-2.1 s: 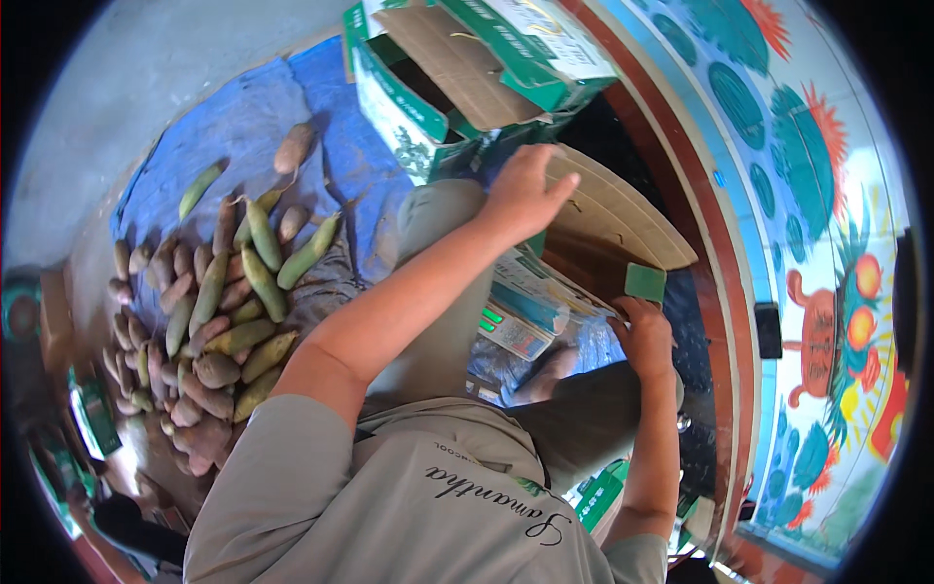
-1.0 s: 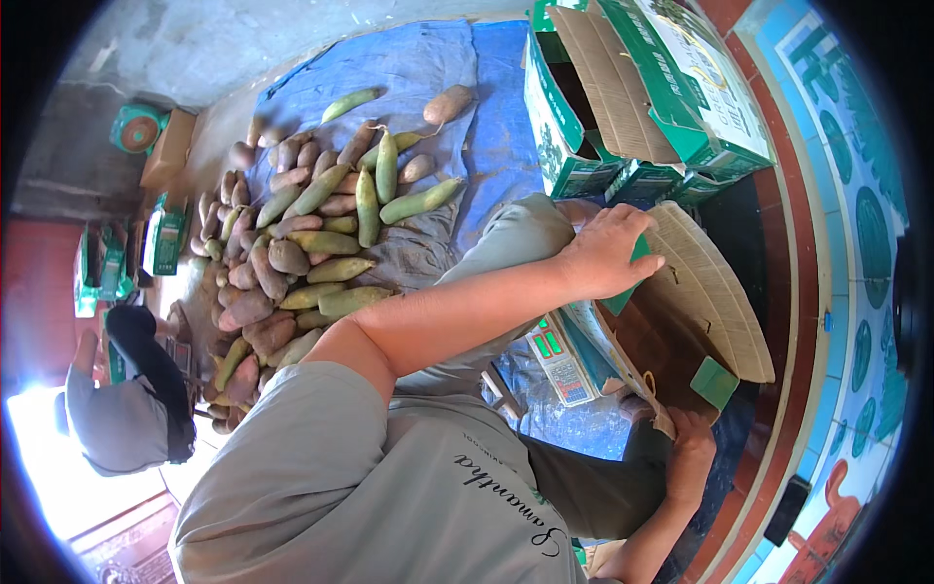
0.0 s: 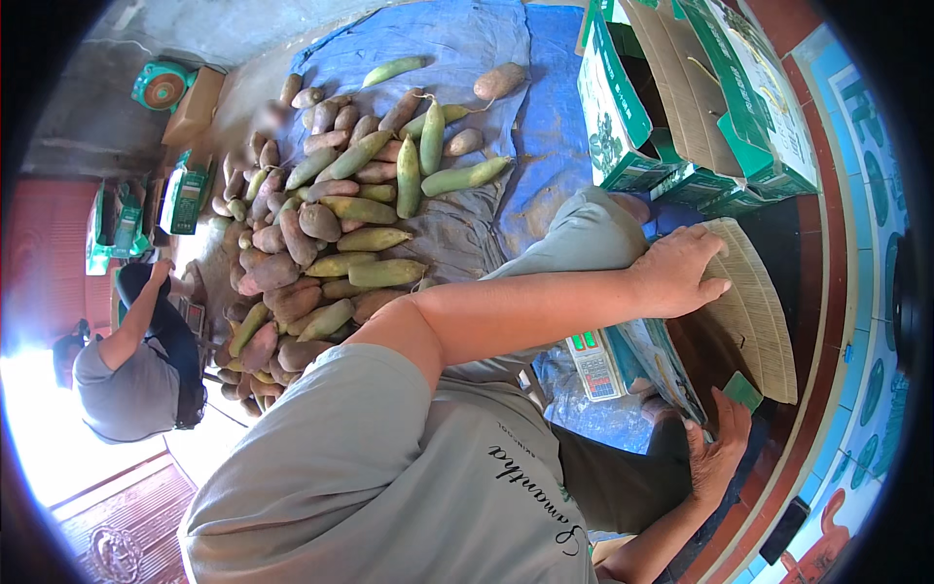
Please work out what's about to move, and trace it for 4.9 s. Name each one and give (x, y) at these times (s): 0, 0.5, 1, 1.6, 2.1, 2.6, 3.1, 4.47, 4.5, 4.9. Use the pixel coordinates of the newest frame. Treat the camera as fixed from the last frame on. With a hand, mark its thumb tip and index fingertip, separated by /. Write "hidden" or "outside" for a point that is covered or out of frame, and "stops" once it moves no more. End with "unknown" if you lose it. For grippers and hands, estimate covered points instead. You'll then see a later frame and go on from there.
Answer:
open green cardboard box: (708, 328) (710, 328) (705, 325) (706, 316) (706, 312) (709, 313) (708, 319) (717, 357) stops
green radish: hidden hidden (424, 301) (420, 314) (425, 304) (435, 292) (424, 277) (750, 325) (746, 331) (726, 344)
left hand: (724, 290)/(720, 249) (725, 246)/(721, 217) (451, 213)/(441, 204) (424, 322)/(432, 292) (426, 339)/(425, 287) (430, 325)/(438, 276) (436, 276)/(427, 265) (695, 298)/(716, 240) (700, 312)/(723, 258) (714, 348)/(728, 314)
right hand: (693, 416)/(721, 393) (677, 375)/(693, 339) (681, 373)/(698, 344) (685, 366)/(696, 345) (687, 361)/(697, 342) (685, 361)/(696, 343) (680, 365)/(693, 347) (670, 362)/(674, 359) (670, 361)/(674, 358) (673, 360)/(677, 351)

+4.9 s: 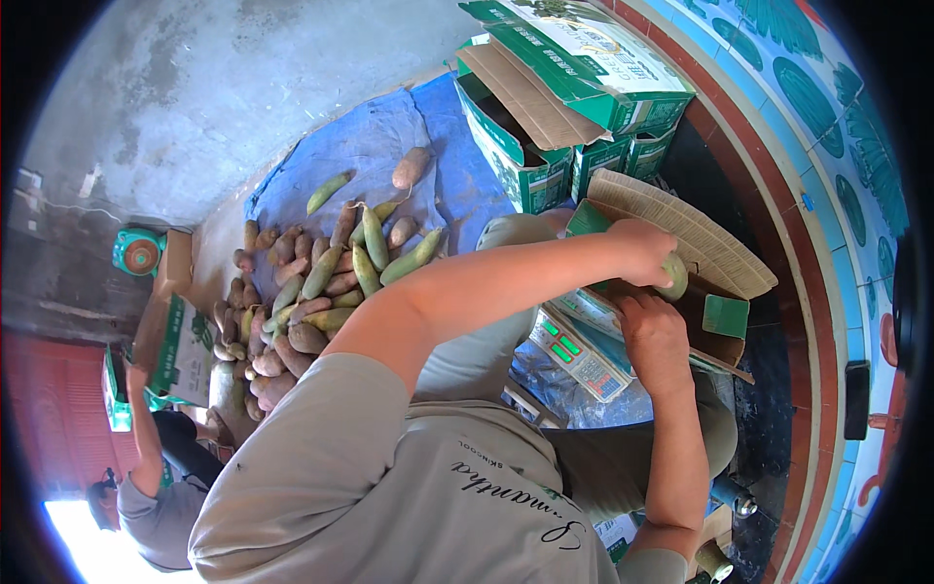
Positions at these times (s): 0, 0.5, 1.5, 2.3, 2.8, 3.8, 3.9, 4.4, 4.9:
open green cardboard box: (674, 289) (675, 289) (652, 268) (650, 265) (650, 264) (656, 265) (659, 265) (659, 269) (662, 276)
green radish: hidden hidden hidden hidden hidden (398, 401) (399, 392) (424, 265) (524, 159)
left hand: (667, 286)/(666, 252) (668, 285)/(675, 275) (415, 363)/(417, 354) (415, 402)/(425, 392) (423, 406)/(430, 394) (408, 389)/(399, 390) (402, 384)/(394, 387) (418, 274)/(418, 287) (464, 154)/(481, 179)
right hand: (628, 317)/(627, 307) (635, 311)/(629, 298) (639, 317)/(633, 297) (647, 318)/(639, 288) (648, 319)/(640, 286) (639, 320)/(635, 290) (637, 323)/(636, 293) (622, 323)/(627, 298) (614, 321)/(622, 304)

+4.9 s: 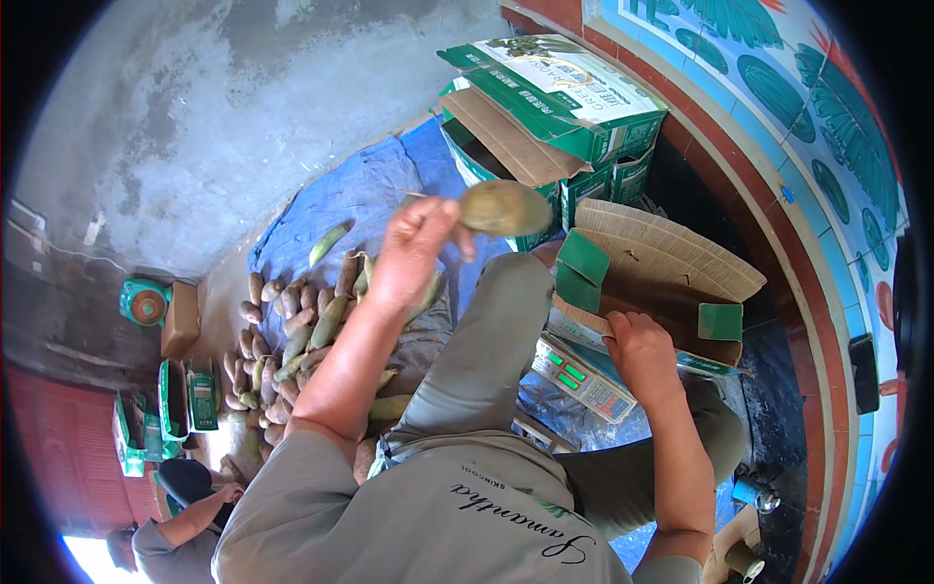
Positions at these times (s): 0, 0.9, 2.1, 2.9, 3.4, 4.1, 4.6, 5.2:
pale pinkish-brown radish: hidden hidden hidden hidden (470, 362) (452, 285) stops
left hand: (454, 205)/(471, 226) (643, 264)/(643, 253) (416, 442)/(423, 430) (428, 436)/(432, 427) (427, 430)/(430, 405) (431, 428)/(441, 405) (431, 428)/(434, 417) (434, 437)/(435, 427)
right hand: (611, 344)/(617, 327) (620, 335)/(619, 322) (632, 339)/(624, 315) (645, 336)/(633, 308) (646, 336)/(636, 304) stops

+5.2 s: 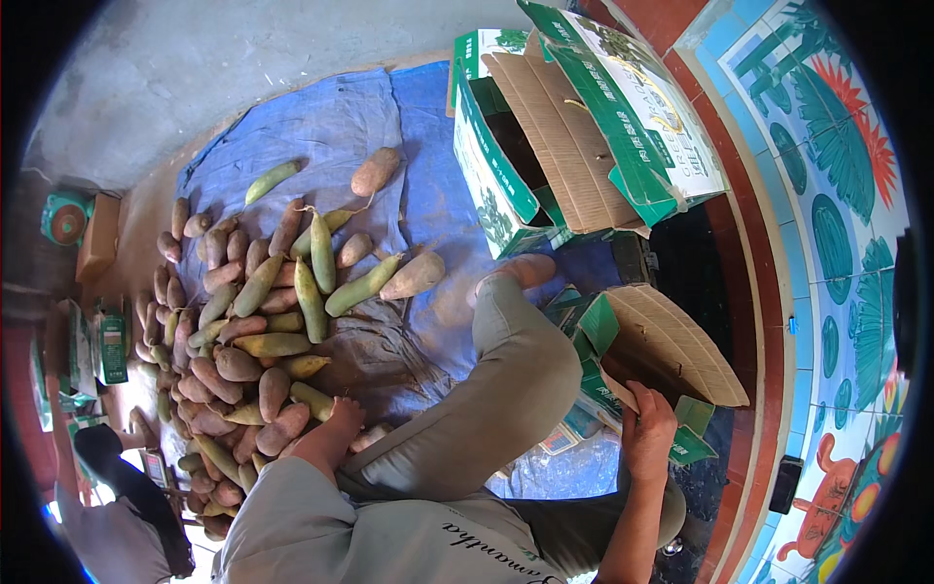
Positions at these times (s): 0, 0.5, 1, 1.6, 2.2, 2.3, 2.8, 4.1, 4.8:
open green cardboard box: (649, 369) (653, 370) (656, 375) (660, 381) (660, 388) (660, 378) (657, 380) (651, 370) (649, 371)
green radish: (314, 400) (374, 382) (388, 275) (630, 334) (654, 384) stops
left hand: (361, 427)/(361, 415) (388, 377)/(377, 350) (400, 291)/(370, 261) (640, 340)/(618, 296) (657, 349)/(654, 330) (633, 329)/(636, 313) (395, 316)/(391, 310) (362, 420)/(362, 402) (290, 394)/(282, 367)
right hand: (633, 414)/(637, 384) (630, 406)/(634, 385) (616, 412)/(622, 398) (609, 403)/(615, 395) (620, 400)/(619, 395) (619, 398)/(617, 394) (621, 405)/(623, 393) (636, 403)/(637, 385) (639, 399)/(640, 380)

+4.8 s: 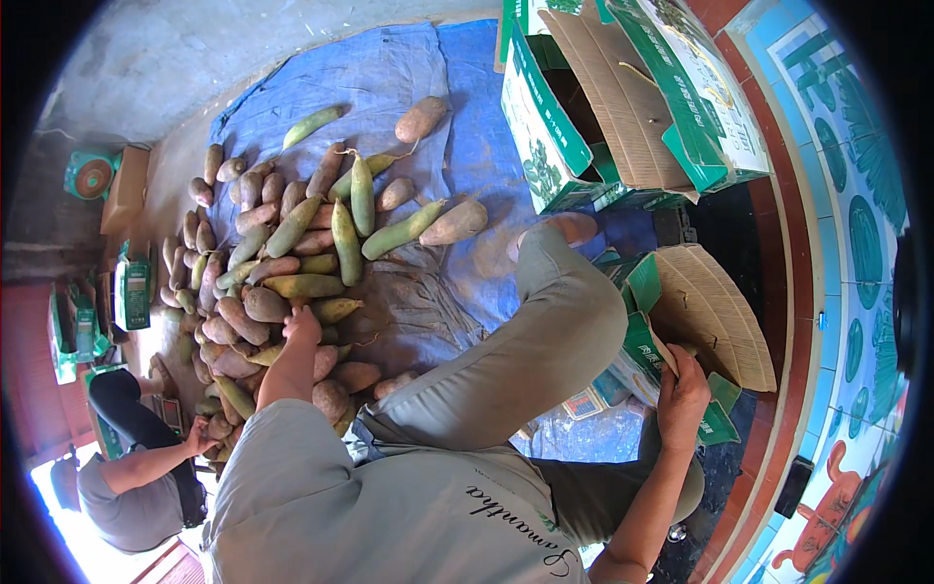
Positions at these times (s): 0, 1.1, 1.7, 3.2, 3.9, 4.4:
reddish-brown radish: (302, 324) (415, 250) (706, 322) hidden hidden hidden
left hand: (317, 337)/(310, 310) (409, 249)/(392, 240) (693, 303)/(673, 266) (425, 294)/(417, 286) (387, 357)/(392, 344) (382, 382)/(390, 371)
right hand: (673, 367)/(677, 347) (656, 378)/(662, 359) (642, 377)/(651, 361) (653, 375)/(658, 357) (660, 383)/(664, 358) (666, 383)/(670, 354)

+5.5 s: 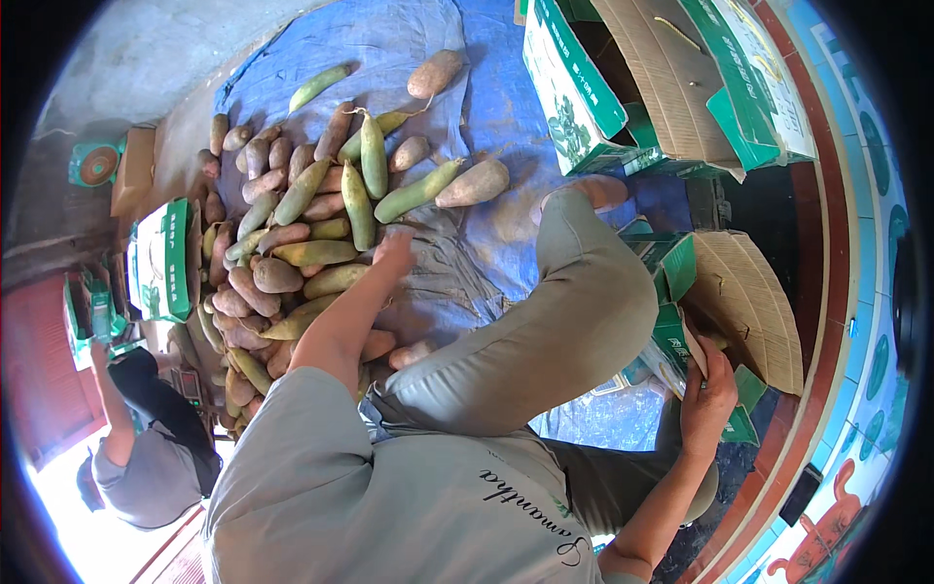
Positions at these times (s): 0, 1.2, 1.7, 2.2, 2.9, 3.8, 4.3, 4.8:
open green cardboard box: (715, 328) (718, 331) (721, 337) (712, 348) (709, 346) (717, 344) stops
long curved green radish: (417, 193) (409, 219) (428, 239) (403, 222) (719, 286) (701, 319) stops
left hand: (414, 260)/(411, 235) (444, 240)/(451, 230) (430, 231)/(417, 207) (409, 230)/(389, 214) (705, 294)/(751, 250) (622, 208)/(630, 195) (391, 288)/(386, 277) (372, 338)/(373, 318)
right hand: (697, 371)/(709, 338) (692, 382)/(704, 344) (685, 382)/(697, 351) (630, 395)/(652, 366) (631, 379)/(645, 357) (635, 390)/(652, 364) (652, 399)/(671, 364) (678, 384)/(691, 355)

